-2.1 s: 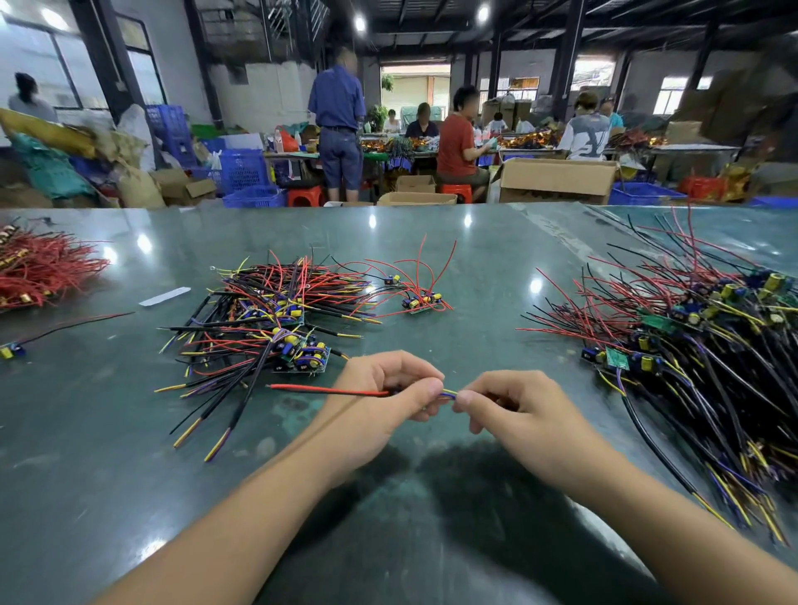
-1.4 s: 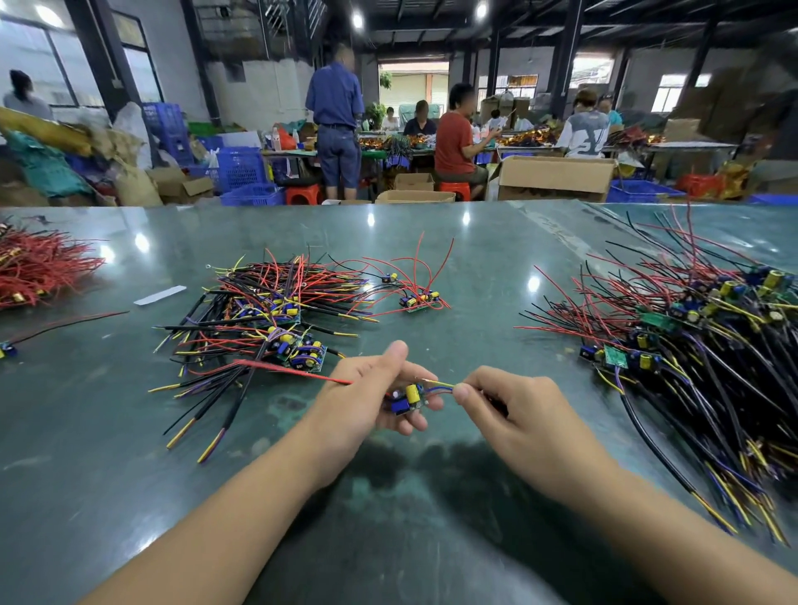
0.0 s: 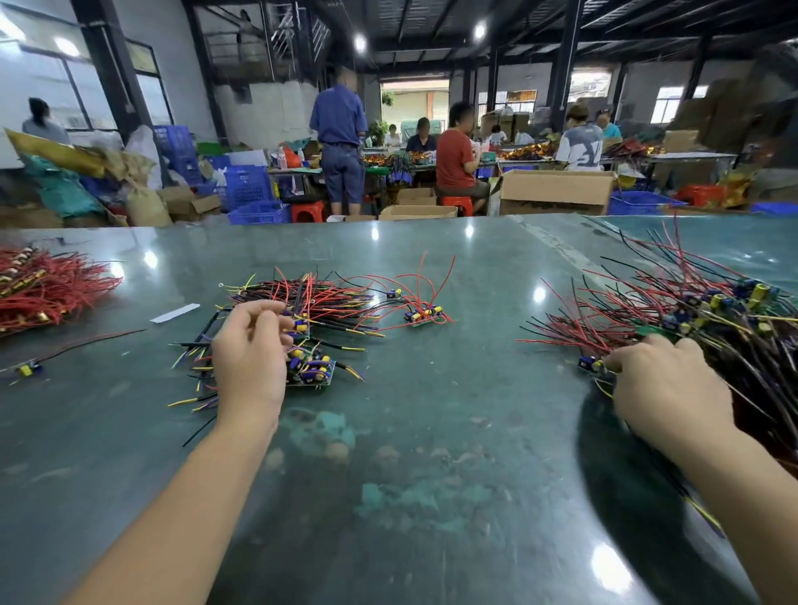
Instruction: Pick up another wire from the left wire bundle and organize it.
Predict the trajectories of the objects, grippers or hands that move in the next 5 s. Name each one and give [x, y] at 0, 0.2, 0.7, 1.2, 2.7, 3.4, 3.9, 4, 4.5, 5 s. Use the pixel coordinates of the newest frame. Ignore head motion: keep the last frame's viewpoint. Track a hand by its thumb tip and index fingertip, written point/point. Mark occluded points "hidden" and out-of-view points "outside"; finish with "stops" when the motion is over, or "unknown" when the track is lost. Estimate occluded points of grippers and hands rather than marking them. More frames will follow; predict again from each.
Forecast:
small circuit board with wires: hidden hidden [308, 349] [446, 390] [458, 395] [490, 392] [442, 414] [441, 415] [438, 408] [444, 414]
small circuit board with wires: hidden hidden [296, 344] [432, 381] [433, 395] [337, 358] [283, 338] stops
left hand: [266, 320]/[285, 309] [300, 356]/[311, 338] [295, 356]/[303, 334] [435, 396]/[436, 364] [430, 410]/[454, 394] [349, 356]/[363, 342] [445, 423]/[458, 402] [448, 418]/[458, 405] [412, 366]/[427, 366] [406, 379]/[417, 378]
right hand: [631, 372]/[611, 354] [597, 366]/[589, 361] [491, 395]/[478, 389] [436, 407]/[441, 366] [462, 399]/[439, 397] [480, 378]/[476, 383] [443, 413]/[421, 417] [444, 412]/[420, 413] [448, 419]/[423, 413] [442, 420]/[427, 418]

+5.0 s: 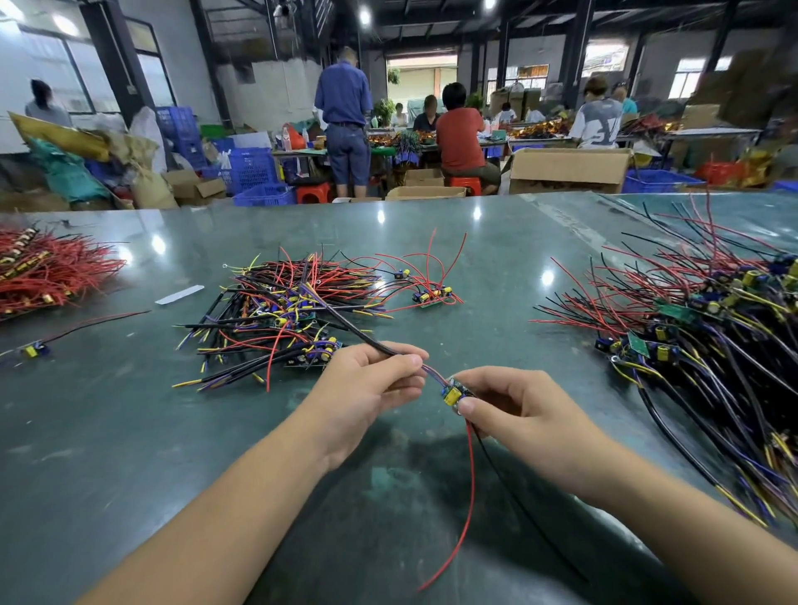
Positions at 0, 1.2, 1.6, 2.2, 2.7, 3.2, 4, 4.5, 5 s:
small circuit board with wires: [456, 395] [460, 389] [459, 394] [458, 403] [447, 371] [466, 356] [438, 411] [427, 415] [420, 415]
left hand: [416, 360]/[427, 359] [421, 357]/[414, 347] [434, 369]/[422, 355] [441, 378]/[434, 360] [418, 349]/[418, 343] [451, 365]/[465, 344] [451, 385]/[460, 390] [396, 330]/[407, 343] [330, 301]/[339, 308]
right hand: [454, 401]/[438, 400] [465, 396]/[448, 398] [463, 400]/[450, 400] [447, 398]/[447, 413] [453, 423]/[454, 387] [467, 367]/[447, 390] [428, 430]/[443, 437] [423, 425]/[452, 444] [413, 432]/[445, 448]

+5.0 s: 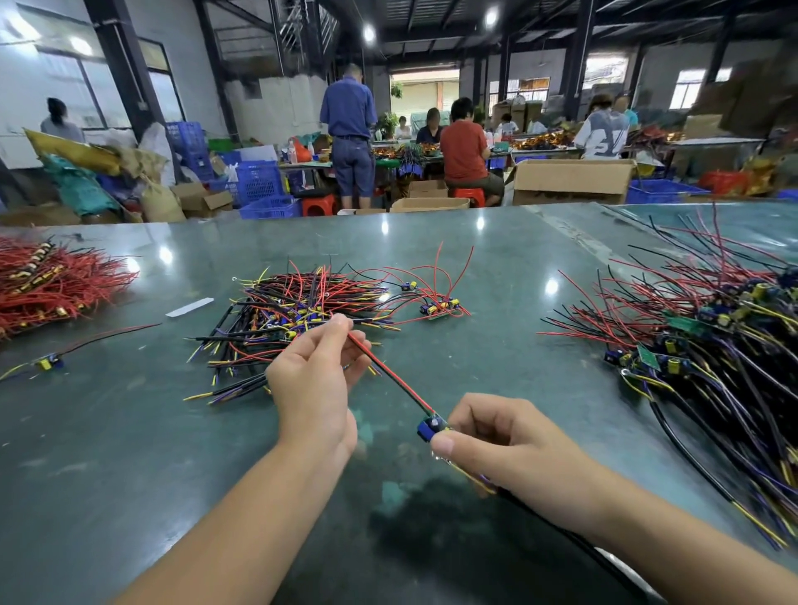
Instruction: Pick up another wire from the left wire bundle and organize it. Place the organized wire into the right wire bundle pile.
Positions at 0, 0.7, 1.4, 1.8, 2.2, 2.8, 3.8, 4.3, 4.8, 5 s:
small circuit board with wires: [434, 430] [447, 401] [449, 361] [679, 326] [655, 340] stops
small circuit board with wires: [297, 327] [297, 327] [297, 327] [297, 327] [301, 332] [307, 339] [408, 399] [426, 409] [426, 431] [422, 438]
left hand: [341, 315]/[350, 322] [440, 362]/[455, 384] [418, 327]/[452, 348] [422, 324]/[453, 345] [281, 301]/[305, 267] [315, 342]/[320, 339] [402, 372]/[418, 366] [414, 400]/[428, 398] [442, 387]/[442, 413] [433, 408]/[440, 417]
right hand: [426, 447]/[458, 463] [465, 443]/[470, 456] [482, 394]/[489, 414] [686, 328]/[696, 345] [624, 383]/[621, 395] [505, 398]/[489, 399] [542, 385]/[533, 369] [505, 426]/[477, 407] [450, 450]/[430, 450] [449, 448]/[426, 450]

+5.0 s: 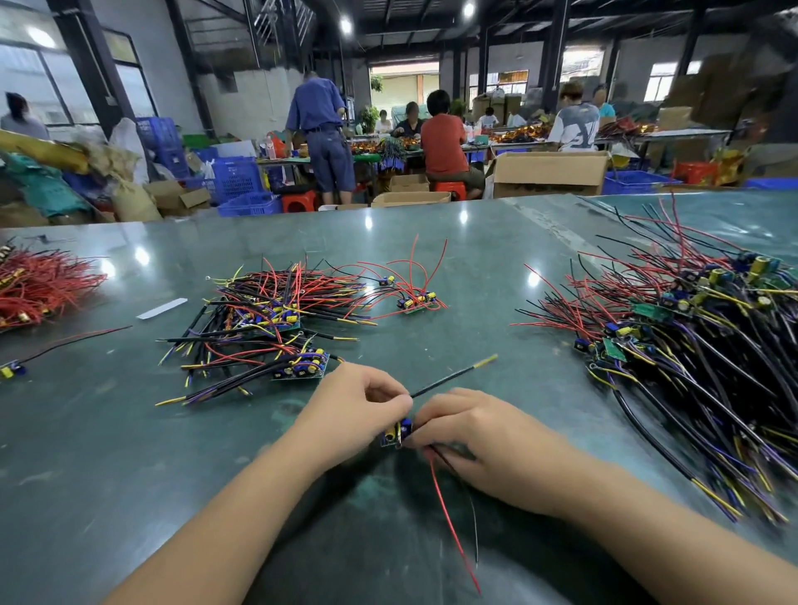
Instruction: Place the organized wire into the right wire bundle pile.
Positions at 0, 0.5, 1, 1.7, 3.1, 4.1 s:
small circuit board with wires: [397, 432] [455, 362] [465, 387] [462, 374] [467, 353] [461, 355]
left hand: [407, 401]/[414, 410] [408, 365]/[394, 348] [429, 392]/[415, 373] [417, 360]/[426, 364] [419, 362]/[432, 368] [433, 349]/[452, 363]
right hand: [422, 440]/[400, 443] [486, 337]/[475, 348] [451, 372]/[468, 366] [467, 362]/[464, 354] [475, 354]/[477, 329] [474, 354]/[473, 335]

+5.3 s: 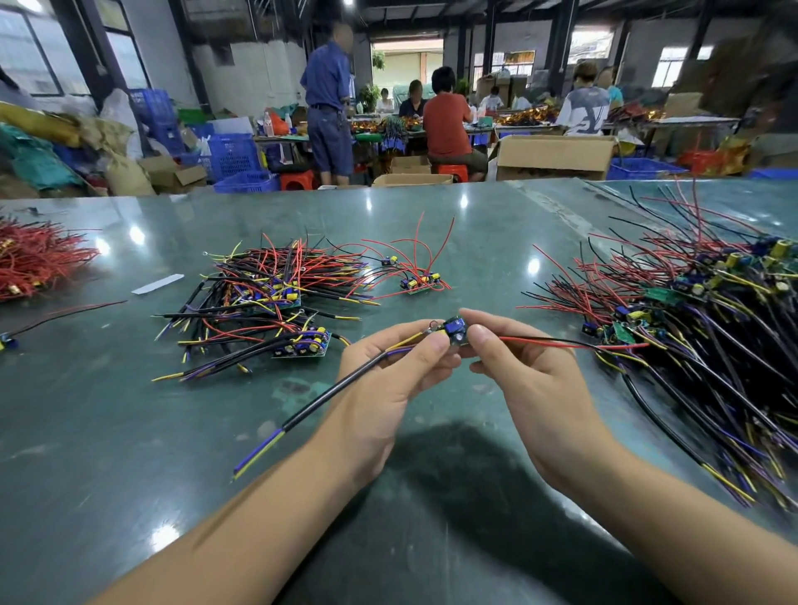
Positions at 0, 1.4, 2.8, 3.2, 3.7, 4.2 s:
small circuit board with wires: [451, 331] [426, 327] [444, 342] [442, 340] [448, 337] [456, 335]
left hand: [447, 341]/[454, 324] [417, 335]/[432, 332] [432, 352]/[443, 344] [431, 349]/[441, 337] [433, 352]/[442, 339] [448, 355]/[451, 324]
right hand: [469, 333]/[457, 312] [502, 305]/[480, 316] [583, 274]/[548, 337] [593, 278]/[585, 341] [575, 275]/[581, 345] [464, 329]/[413, 345]

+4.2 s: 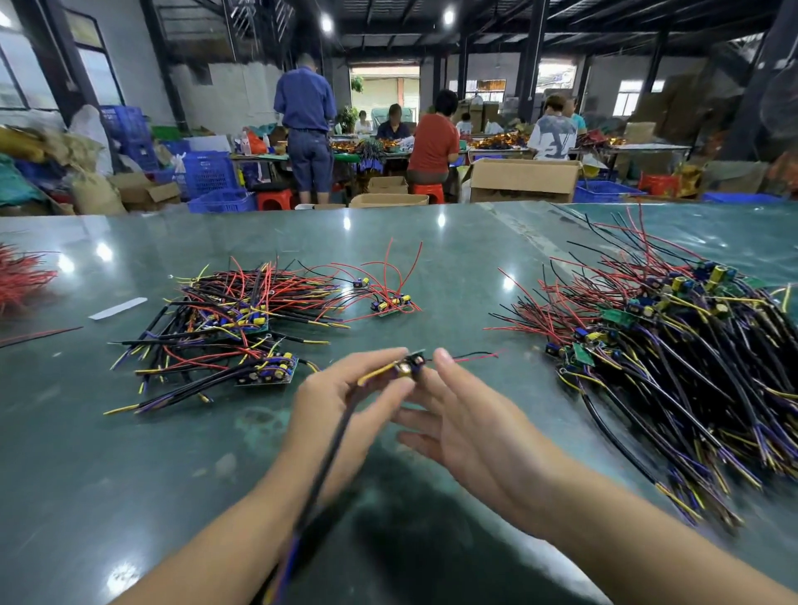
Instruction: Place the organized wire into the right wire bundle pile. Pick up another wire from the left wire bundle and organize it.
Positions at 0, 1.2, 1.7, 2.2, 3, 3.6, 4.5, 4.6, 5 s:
small circuit board with wires: [411, 364] [589, 334] [581, 348] stops
panel of joined circuit boards with wires: [267, 369] [268, 367] [268, 374] [412, 406] [408, 404] [400, 400] stops
left hand: [410, 382]/[412, 350] [261, 380]/[281, 333] [256, 385]/[278, 351] [396, 410]/[429, 380] [400, 400]/[415, 404] [397, 389]/[417, 379] [400, 409]/[415, 391] [401, 412]/[416, 395] [397, 405]/[409, 401]
right hand: [425, 356]/[376, 371] [576, 330]/[605, 328] [442, 393]/[429, 391] [420, 379]/[406, 392] [420, 394]/[413, 396] [423, 390]/[408, 387] [415, 399]/[404, 403] [416, 399]/[403, 403] [418, 390]/[392, 395]

